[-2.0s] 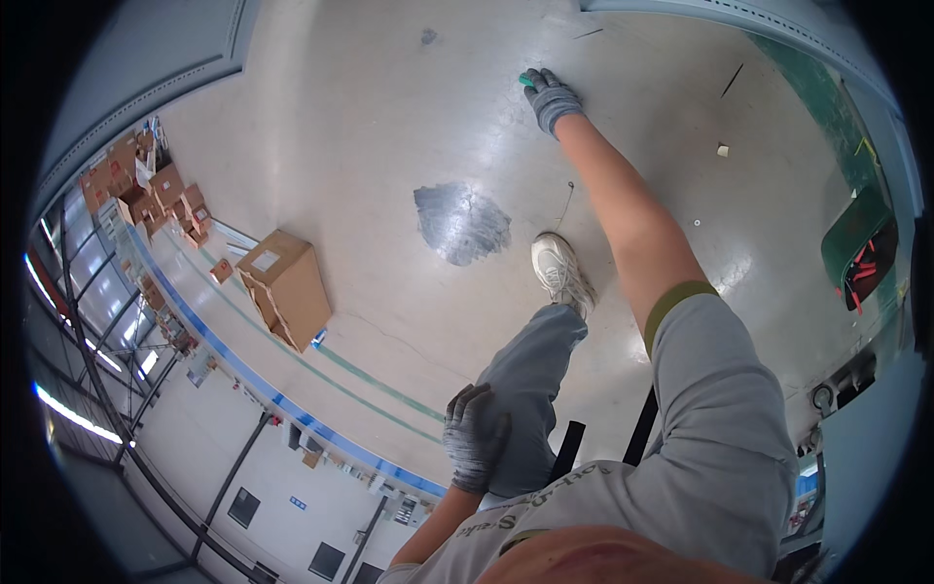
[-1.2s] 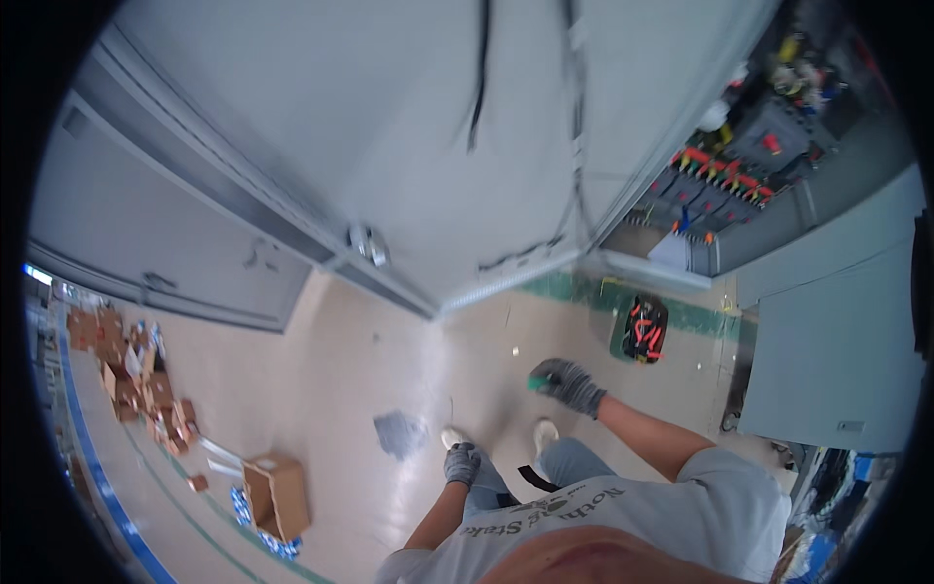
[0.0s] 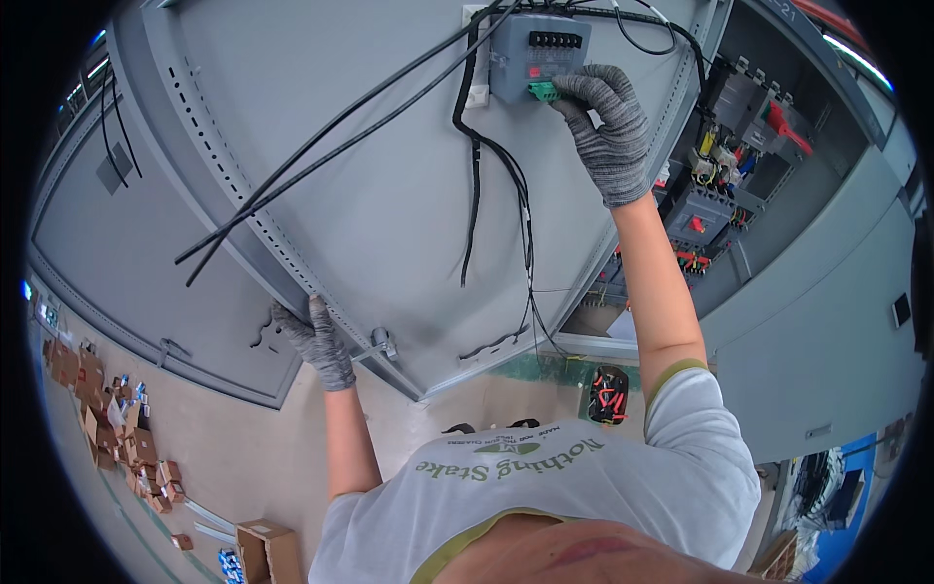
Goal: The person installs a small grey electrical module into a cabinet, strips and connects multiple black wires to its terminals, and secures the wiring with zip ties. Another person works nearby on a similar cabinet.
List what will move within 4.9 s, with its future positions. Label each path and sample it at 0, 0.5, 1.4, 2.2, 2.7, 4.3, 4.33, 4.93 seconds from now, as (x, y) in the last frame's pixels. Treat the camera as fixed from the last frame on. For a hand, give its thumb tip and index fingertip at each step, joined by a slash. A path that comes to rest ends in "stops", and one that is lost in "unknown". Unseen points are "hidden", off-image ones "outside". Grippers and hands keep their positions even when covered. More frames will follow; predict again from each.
black wire harness: (461, 102) (461, 102) (446, 106) (459, 90) (449, 81) (448, 53) (448, 53) (448, 45)
left hand: (313, 296)/(280, 291) (313, 301)/(280, 297) (394, 235)/(390, 211) (466, 118)/(475, 84) (464, 119)/(474, 78) (460, 60)/(447, 39) (461, 58)/(447, 36) (471, 54)/(448, 25)
right hand: (557, 104)/(561, 82) (557, 98)/(552, 77) (490, 175)/(496, 153) (529, 125)/(532, 114) (523, 128)/(523, 120) (589, 5)/outside (586, 4)/outside (563, 10)/outside

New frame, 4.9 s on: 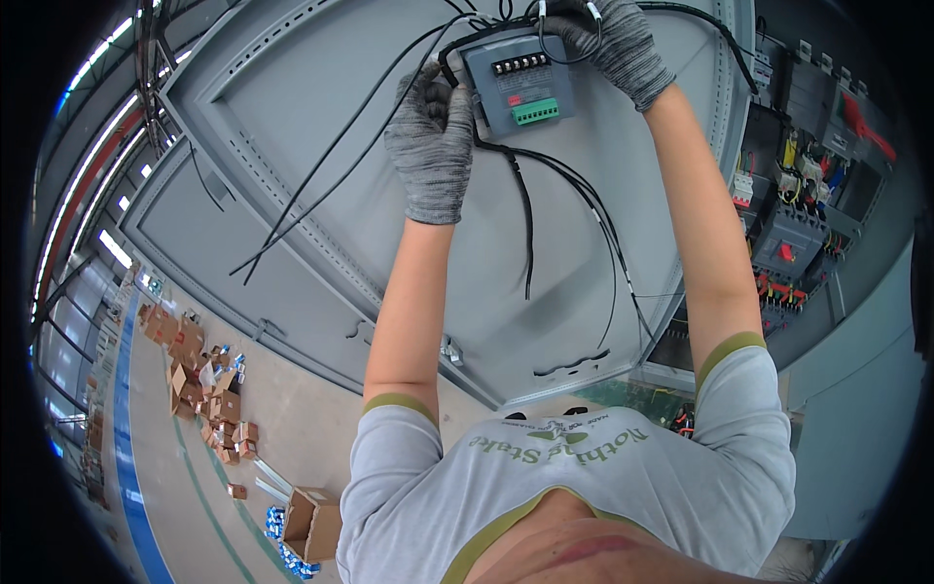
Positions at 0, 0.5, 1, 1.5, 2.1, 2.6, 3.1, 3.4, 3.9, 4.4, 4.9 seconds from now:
black wire harness: (454, 85) (454, 82) (454, 76) (445, 72) (434, 71) (445, 66) stops
left hand: (467, 91)/(441, 69) (463, 89)/(442, 67) (465, 86)/(443, 57) (459, 73)/(441, 55) (451, 71)/(436, 55) (458, 65)/(448, 60) (451, 66)/(441, 62) stops
right hand: (544, 27)/(553, 13) (541, 26)/(548, 14) (558, 25)/(554, 16) (683, 12)/outside (700, 31)/(699, 22) (692, 43)/(684, 28) (625, 39)/(623, 25) (582, 41)/(562, 21) (570, 41)/(545, 22) (560, 45)/(541, 24) (480, 52)/(479, 42)

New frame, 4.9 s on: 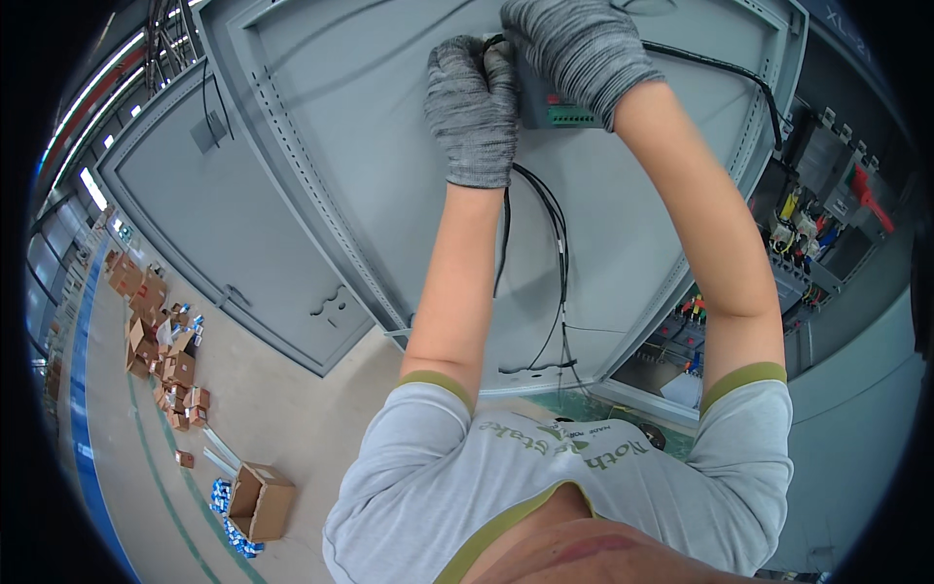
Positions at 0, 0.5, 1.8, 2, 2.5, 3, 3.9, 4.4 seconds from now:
black wire harness: (486, 53) (492, 52) (499, 64) (495, 61) (513, 72) (508, 71) (505, 88) (535, 144)
left hand: (495, 52)/(478, 48) (496, 60)/(488, 37) (498, 84)/(491, 50) (490, 81)/(487, 43) (518, 84)/(505, 38) (502, 92)/(497, 57) (498, 104)/(483, 73) (532, 357)/(536, 345)
right hand: (534, 46)/(534, 35) (527, 33)/(545, 28) (539, 38)/(535, 26) (543, 37)/(543, 28) (535, 43)/(538, 28) (537, 25)/(533, 24) (627, 311)/(621, 299) (612, 496)/(610, 496)

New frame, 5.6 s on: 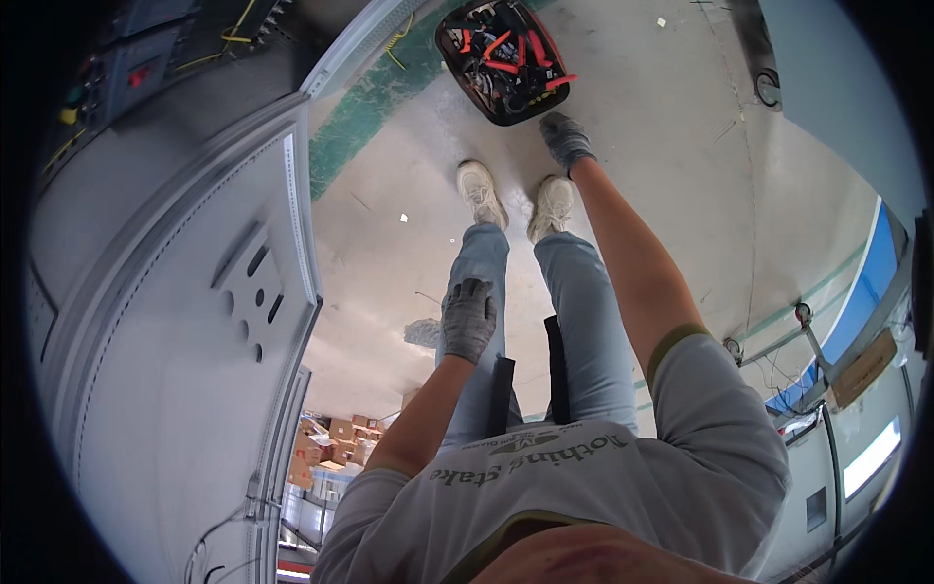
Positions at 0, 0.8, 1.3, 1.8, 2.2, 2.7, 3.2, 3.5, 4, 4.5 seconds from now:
black tool basket with red-handled tools: (504, 60) (531, 95) (551, 112) (551, 112) (551, 112) (551, 112) hidden hidden hidden hidden
left hand: (491, 298)/(488, 287) (484, 294)/(485, 284) (487, 289)/(488, 279) (485, 287)/(486, 277) (488, 271)/(487, 258) outside outside outside unknown
right hand: (542, 125)/(544, 122) (568, 131)/(571, 129) (544, 109)/(550, 102) (543, 90)/(541, 82) (594, 116)/(586, 106) outside unknown

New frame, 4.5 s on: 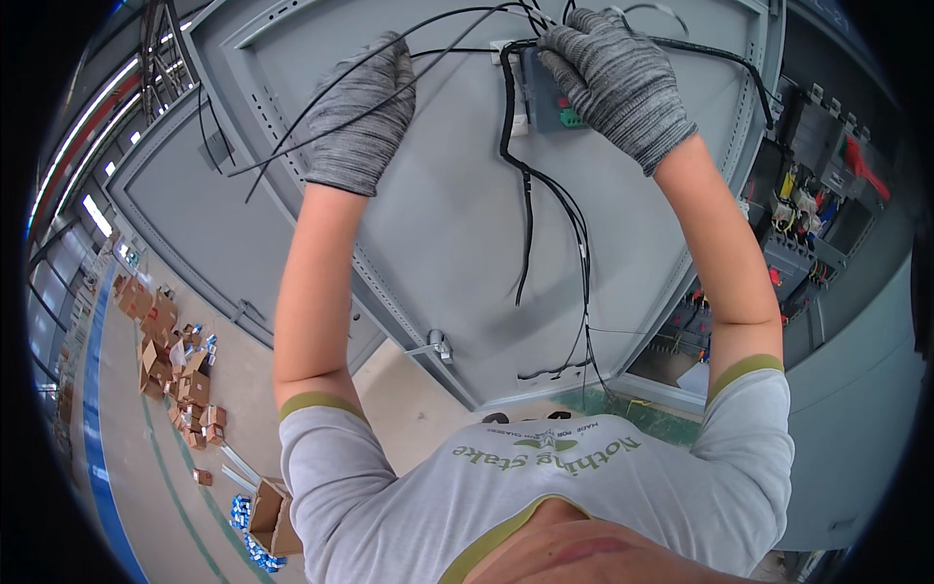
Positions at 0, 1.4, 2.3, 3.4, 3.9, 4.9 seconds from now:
black zip tie: (452, 51) (489, 53) (490, 54) (505, 60) (521, 46) hidden
left hand: (408, 57)/(398, 48) (468, 66)/(482, 50) (477, 64)/(490, 55) (483, 91)/(492, 79) (507, 55)/(509, 36) (496, 76)/(496, 60)
right hand: (559, 57)/(567, 48) (509, 63)/(512, 50) (505, 64)/(505, 48) (528, 73)/(513, 55) (537, 65)/(534, 49) (543, 81)/(544, 67)

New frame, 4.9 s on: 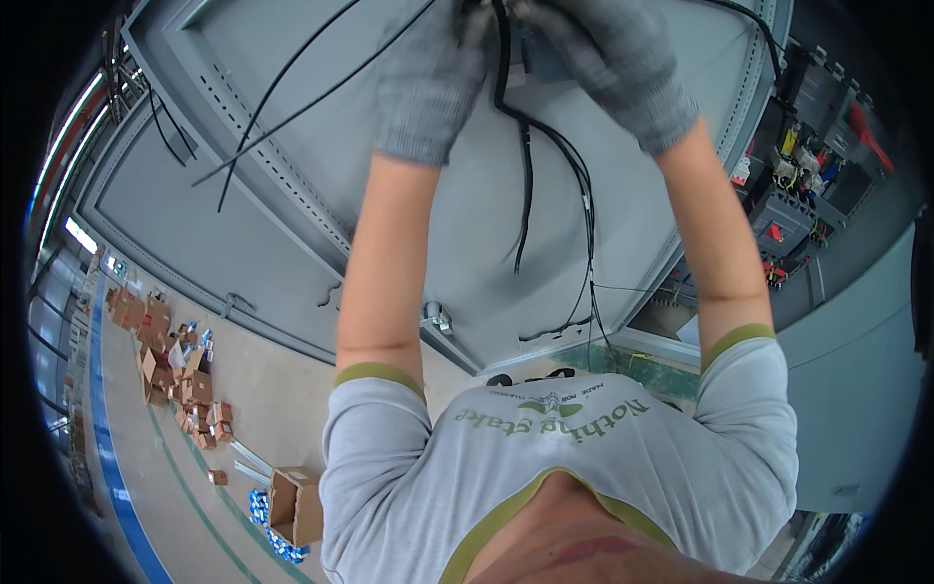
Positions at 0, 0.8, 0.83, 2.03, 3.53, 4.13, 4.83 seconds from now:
black wire harness: (504, 61) (505, 69) (506, 68) (524, 60) (514, 68) (504, 58) (501, 57)
left hand: (488, 21)/(486, 3) (506, 102)/(500, 91) (506, 102)/(501, 92) (531, 73)/(525, 96) (527, 94)/(515, 100) (521, 103)/(519, 88) (513, 99)/(513, 84)
right hand: (548, 22)/(549, 7) (536, 111)/(536, 93) (536, 111)/(535, 93) (568, 104)/(552, 93) (541, 90)/(531, 118) (552, 90)/(541, 111) (553, 140)/(541, 156)

